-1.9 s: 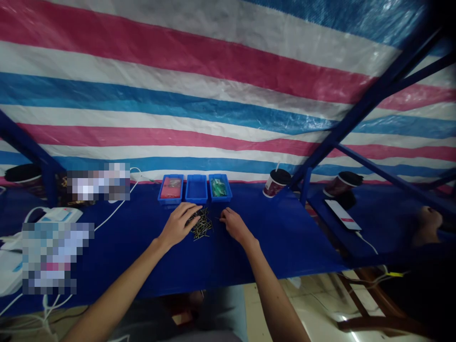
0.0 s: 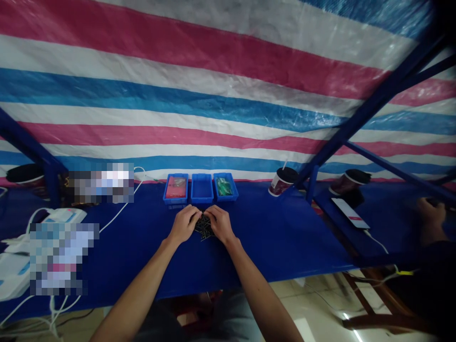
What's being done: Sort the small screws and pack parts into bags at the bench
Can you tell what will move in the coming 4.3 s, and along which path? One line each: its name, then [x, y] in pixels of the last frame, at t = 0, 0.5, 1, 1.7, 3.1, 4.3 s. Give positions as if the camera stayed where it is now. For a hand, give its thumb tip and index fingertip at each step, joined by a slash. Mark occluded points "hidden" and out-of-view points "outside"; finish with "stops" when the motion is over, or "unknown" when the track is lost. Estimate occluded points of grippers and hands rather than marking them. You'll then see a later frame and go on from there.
small dark screw: [203, 213] [204, 212] [204, 212] [205, 211] [203, 212] [210, 205]
left hand: [201, 212]/[200, 219] [201, 211]/[199, 220] [201, 212]/[203, 216] [202, 213]/[203, 216] [200, 212]/[202, 214] [187, 205]/[181, 217]
right hand: [207, 211]/[204, 215] [207, 212]/[203, 213] [207, 212]/[203, 213] [208, 209]/[210, 219] [206, 211]/[204, 217] [212, 205]/[209, 205]

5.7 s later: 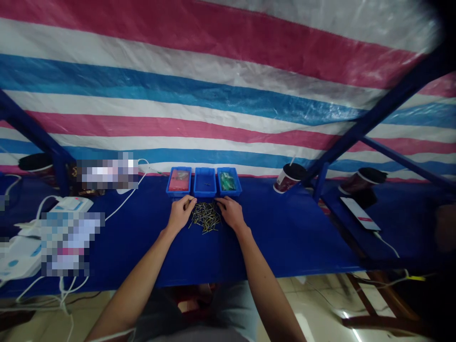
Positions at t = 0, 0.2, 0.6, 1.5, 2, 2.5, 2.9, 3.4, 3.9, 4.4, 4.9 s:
small dark screw: [216, 200] [216, 201] [218, 199] [204, 205] stops
left hand: [196, 201]/[195, 205] [196, 200]/[194, 206] [198, 202]/[198, 206] [201, 206]/[201, 211] stops
right hand: [220, 203]/[215, 199] [219, 203]/[215, 202] [221, 200]/[217, 200] [207, 205]/[206, 207] [205, 209]/[202, 208] [207, 208]/[204, 212] [209, 207]/[204, 209] [210, 207]/[206, 209] [207, 209]/[204, 211] [207, 205]/[211, 216] [208, 206]/[207, 211]

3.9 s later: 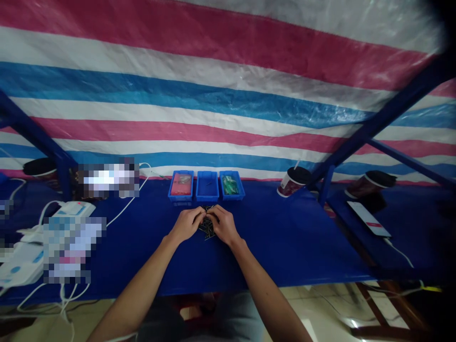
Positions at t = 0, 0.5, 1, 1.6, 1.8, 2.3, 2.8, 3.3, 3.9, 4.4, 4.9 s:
left hand: [204, 214]/[203, 221] [205, 213]/[205, 219] [203, 211]/[202, 219] [203, 212]/[202, 219] [204, 213]/[203, 220] [204, 212]/[203, 219] [204, 213]/[205, 216] [205, 213]/[205, 218] [202, 207]/[201, 211] stops
right hand: [209, 214]/[206, 216] [210, 210]/[213, 222] [211, 211]/[209, 216] [211, 213]/[208, 214] [210, 214]/[206, 215] [209, 214]/[207, 218] [210, 212]/[210, 220] [212, 212]/[211, 219] [209, 206]/[205, 208] stops

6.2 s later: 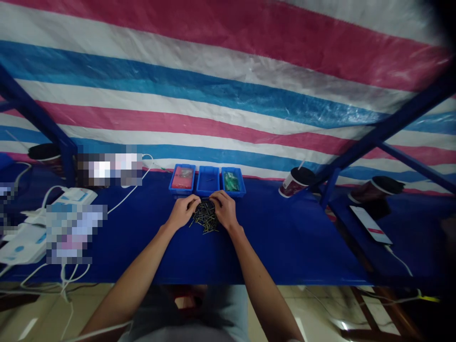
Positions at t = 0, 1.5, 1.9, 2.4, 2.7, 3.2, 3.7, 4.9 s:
small dark screw: hidden [218, 204] [209, 194] [203, 202] stops
right hand: [213, 197]/[209, 198] [221, 204]/[219, 205] [212, 196]/[209, 197] [205, 203]/[203, 204] stops

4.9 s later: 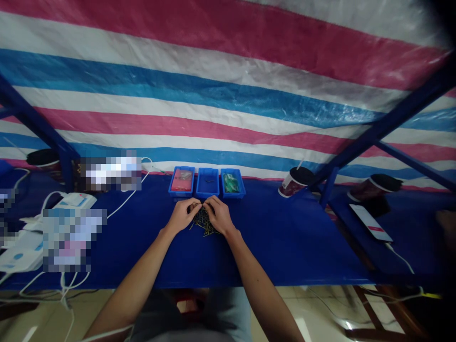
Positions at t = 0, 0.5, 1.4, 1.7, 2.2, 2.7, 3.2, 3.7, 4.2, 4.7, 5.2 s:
small dark screw: [202, 204] [202, 204] [203, 205] [203, 204] [202, 204] [202, 204] [203, 205] [214, 182] hidden hidden hidden
small dark screw: hidden hidden hidden hidden hidden hidden hidden hidden hidden [225, 221] [222, 210]
right hand: [205, 204]/[202, 207] [205, 205]/[203, 206] [206, 204]/[203, 206] [207, 203]/[205, 207] [205, 205]/[202, 206] [206, 205]/[202, 205] [207, 203]/[203, 206] [216, 186]/[213, 182] [227, 212]/[225, 212] [224, 221]/[225, 219] [221, 209]/[223, 210]

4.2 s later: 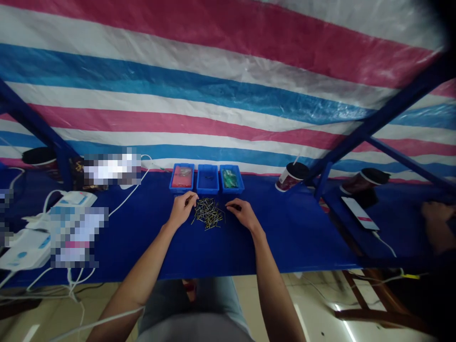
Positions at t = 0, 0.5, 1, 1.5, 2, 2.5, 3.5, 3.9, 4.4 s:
small dark screw: hidden [225, 215] [222, 204] [203, 199] stops
right hand: [228, 207]/[225, 206] [225, 215]/[226, 213] [222, 204]/[224, 205] [207, 198]/[204, 198] [206, 200]/[201, 200] stops

